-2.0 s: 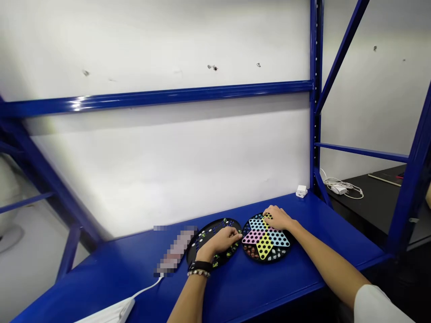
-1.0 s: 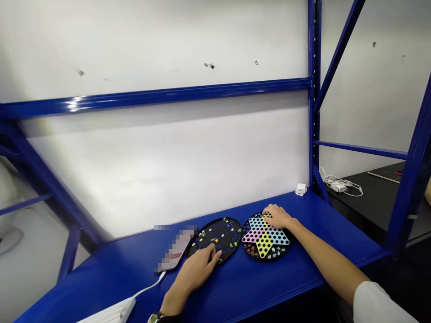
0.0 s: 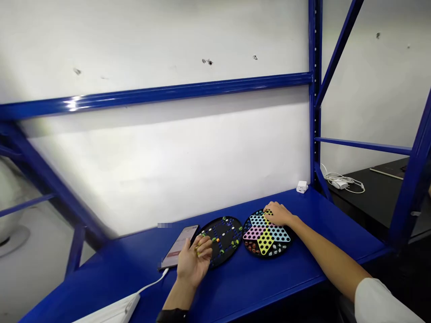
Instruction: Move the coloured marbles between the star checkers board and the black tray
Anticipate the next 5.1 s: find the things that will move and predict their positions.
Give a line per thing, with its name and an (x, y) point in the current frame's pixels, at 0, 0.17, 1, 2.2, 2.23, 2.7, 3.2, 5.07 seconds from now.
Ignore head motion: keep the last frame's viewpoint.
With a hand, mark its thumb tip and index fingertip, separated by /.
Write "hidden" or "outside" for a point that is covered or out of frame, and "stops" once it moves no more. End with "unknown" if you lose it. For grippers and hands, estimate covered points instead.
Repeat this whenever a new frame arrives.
left hand: (193, 238)/(196, 242) (199, 235)/(199, 240) (238, 237)/(237, 240) (245, 220)/(244, 223) (248, 218)/(248, 220) (280, 212)/(280, 207) (283, 205)/(284, 205) (219, 231)/(218, 237)
right hand: (266, 214)/(264, 214) (266, 214)/(264, 214) (266, 215)/(263, 214) (273, 193)/(271, 200) (274, 193)/(271, 200) (279, 187)/(272, 198) (282, 186)/(272, 198) (272, 195)/(270, 205)

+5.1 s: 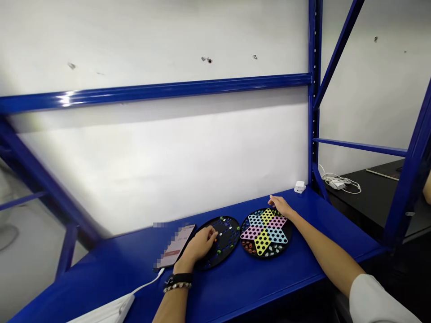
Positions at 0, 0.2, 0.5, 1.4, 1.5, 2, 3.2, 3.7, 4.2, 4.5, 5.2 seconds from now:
left hand: (217, 231)/(215, 237) (221, 229)/(218, 237) (223, 229)/(219, 238) (207, 213)/(208, 221) (215, 212)/(216, 218) (211, 213)/(214, 218) (211, 229)/(209, 242) (224, 230)/(219, 243) (232, 243)/(236, 243) (235, 245)/(232, 251) (236, 226)/(236, 230)
right hand: (270, 195)/(268, 205) (270, 196)/(268, 205) (269, 197)/(269, 206) (268, 197)/(268, 207) (268, 198)/(268, 207) (267, 199)/(268, 208) (266, 201)/(272, 210) stops

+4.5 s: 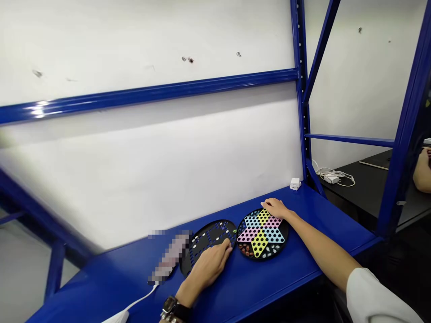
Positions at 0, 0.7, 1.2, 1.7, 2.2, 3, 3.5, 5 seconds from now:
left hand: (232, 249)/(230, 255) (233, 229)/(233, 233) (233, 236)/(233, 237) (263, 223)/(261, 224) (285, 226)/(282, 222) (288, 222)/(286, 222) (289, 220)/(286, 220) (276, 245)/(281, 227)
right hand: (261, 202)/(270, 210) (261, 202)/(269, 210) (262, 201)/(266, 210) (264, 197)/(264, 206) (269, 191)/(267, 199) (271, 191)/(268, 199) stops

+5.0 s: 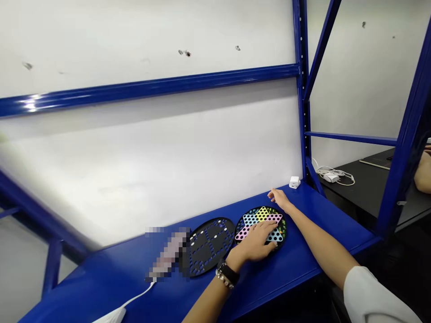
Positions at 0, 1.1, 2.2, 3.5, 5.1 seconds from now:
round black tray with printed game face: (209, 246) (206, 246) (253, 232) (261, 230) (260, 229)
left hand: (274, 243)/(279, 226) (231, 244)/(231, 240) (230, 205)/(229, 215) (247, 219)/(245, 211) (243, 217)/(241, 217)
right hand: (271, 188)/(267, 197) (261, 203)/(265, 207) (275, 183)/(270, 194) (264, 204)/(267, 208) (255, 206)/(255, 204)

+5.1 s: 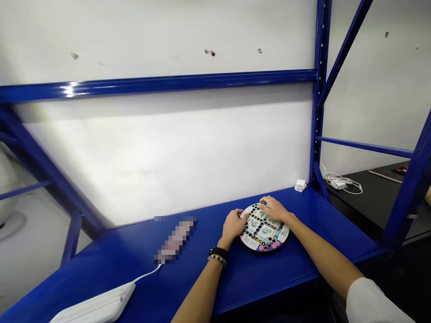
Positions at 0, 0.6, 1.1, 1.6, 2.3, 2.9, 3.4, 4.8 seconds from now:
star checkers board: hidden hidden (260, 228) (269, 223) (272, 228) stops
round black tray with printed game face: (263, 227) (259, 220) (215, 203) (227, 214) (221, 230) (221, 234) stops
handful of green marbles: hidden hidden hidden (288, 224) (285, 243) hidden hidden hidden
left hand: (247, 213)/(245, 213) (236, 201)/(244, 201) (209, 198)/(209, 195) (234, 212)/(234, 213) (240, 224)/(237, 229) (254, 222)/(251, 222) (255, 223)/(253, 227) (246, 217)/(245, 219)
right hand: (260, 204)/(259, 203) (272, 194)/(270, 201) (274, 207)/(271, 207) (282, 203)/(277, 204) (281, 205)/(276, 207) (277, 207)/(271, 207) (276, 206)/(271, 207) (274, 206)/(271, 207)

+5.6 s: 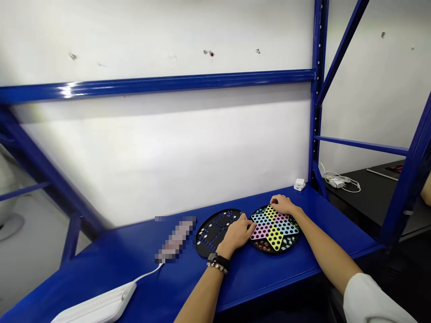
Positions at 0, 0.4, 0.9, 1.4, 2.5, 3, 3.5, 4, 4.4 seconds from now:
left hand: (255, 222)/(252, 232) (253, 218)/(251, 229) (242, 215)/(240, 226) (244, 216)/(242, 228) (254, 221)/(249, 221) (253, 221)/(251, 224) (253, 219)/(249, 230) (238, 217)/(234, 226) (252, 221)/(249, 225)
right hand: (273, 205)/(271, 207) (273, 205)/(271, 206) (273, 205)/(271, 206) (275, 205)/(272, 206) (284, 206)/(284, 205) stops

